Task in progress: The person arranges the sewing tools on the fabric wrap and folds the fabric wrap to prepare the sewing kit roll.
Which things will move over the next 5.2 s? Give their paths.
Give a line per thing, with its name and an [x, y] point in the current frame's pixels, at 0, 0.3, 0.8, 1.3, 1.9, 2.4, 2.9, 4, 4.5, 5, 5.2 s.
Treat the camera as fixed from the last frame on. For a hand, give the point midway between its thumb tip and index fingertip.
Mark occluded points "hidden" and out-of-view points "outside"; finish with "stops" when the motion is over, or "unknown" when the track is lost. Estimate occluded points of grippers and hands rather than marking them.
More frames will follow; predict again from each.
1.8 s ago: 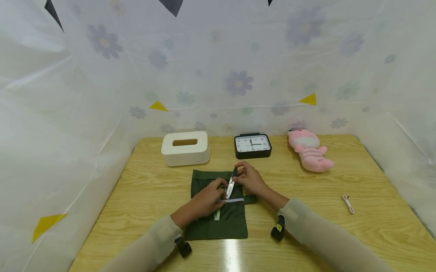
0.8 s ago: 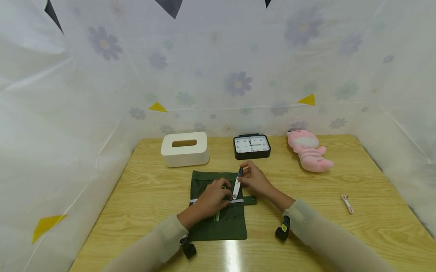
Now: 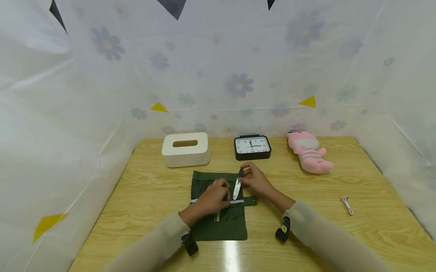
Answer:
black and silver thread snips: [238, 184] [238, 184] [232, 184] [230, 186] [230, 188] [230, 189] [229, 193] [224, 213] stops
right hand: [242, 173] [242, 173] [237, 172] [233, 176] [233, 177] [233, 177] [232, 180] [226, 201] [229, 194] [253, 191] [264, 191]

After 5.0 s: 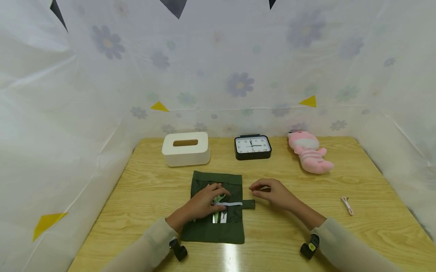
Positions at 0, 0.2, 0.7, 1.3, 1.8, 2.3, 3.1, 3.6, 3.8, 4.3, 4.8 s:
small pink sewing tool: [347, 206] [347, 206] [347, 206] [347, 206] [346, 204] [320, 201] [275, 186] [254, 188] [245, 189] [239, 192] [240, 193]
left hand: [229, 203] [229, 205] [229, 206] [228, 205] [231, 206] [234, 206] [234, 206] [234, 206] [234, 205] [237, 205] [241, 205]
right hand: [253, 190] [265, 191] [297, 191] [342, 190] [341, 199] [316, 197] [276, 182] [255, 184] [246, 185] [240, 189] [242, 188]

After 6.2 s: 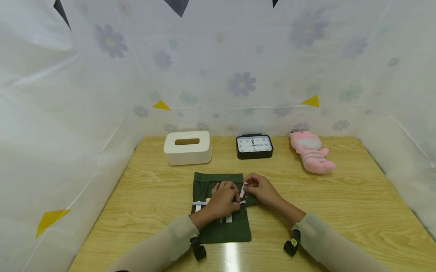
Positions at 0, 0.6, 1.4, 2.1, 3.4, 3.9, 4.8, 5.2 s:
small pink sewing tool: [243, 190] [243, 191] [241, 196] [241, 199] [241, 204] stops
left hand: [241, 205] [241, 206] [241, 204] [240, 205] [240, 205] [240, 205] [241, 205] [233, 192]
right hand: [245, 186] [245, 186] [242, 190] [242, 192] [242, 195] [242, 196] [243, 192] [251, 196]

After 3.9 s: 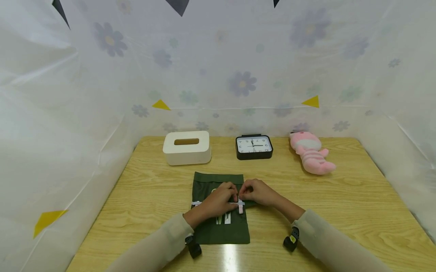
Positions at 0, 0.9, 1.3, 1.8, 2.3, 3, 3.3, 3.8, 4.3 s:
left hand: [240, 205] [240, 205] [233, 192] [210, 178] [203, 177] [204, 177] [203, 177] [201, 180] [199, 187]
right hand: [241, 196] [243, 192] [250, 197] [249, 222] [247, 233] [244, 237] [243, 237] [247, 236] [256, 227]

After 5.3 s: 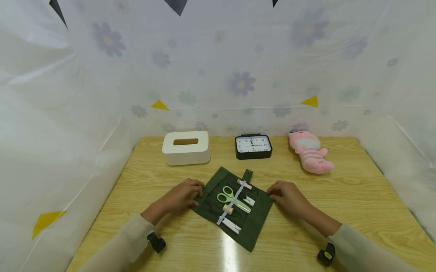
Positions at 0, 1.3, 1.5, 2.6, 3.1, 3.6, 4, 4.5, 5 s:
dark green fabric wrap: [234, 204] [241, 196] [241, 196] [241, 196] [241, 196] [241, 192] stops
black and silver thread snips: [247, 199] [251, 186] stops
small pink sewing tool: [245, 184] [242, 175] stops
left hand: [202, 202] [214, 212] [215, 213] [216, 213] [220, 220] [218, 209] [219, 196] [220, 193] [224, 193]
right hand: [271, 196] [268, 173] [268, 173] [267, 191] [269, 218] [270, 207] [269, 198] [268, 195] [264, 194]

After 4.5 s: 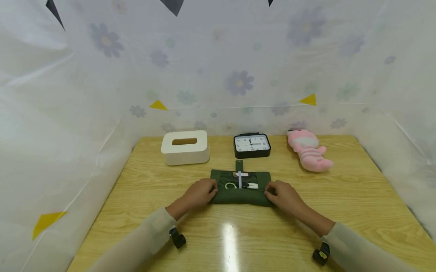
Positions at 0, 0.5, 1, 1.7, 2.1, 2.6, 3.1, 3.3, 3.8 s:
left hand: [220, 192] [224, 192] [225, 201] [224, 189] [226, 179] [229, 184] [234, 198] [234, 199] [234, 191]
right hand: [267, 194] [263, 192] [261, 202] [262, 190] [263, 182] [259, 185] [257, 194] [257, 198] [260, 186]

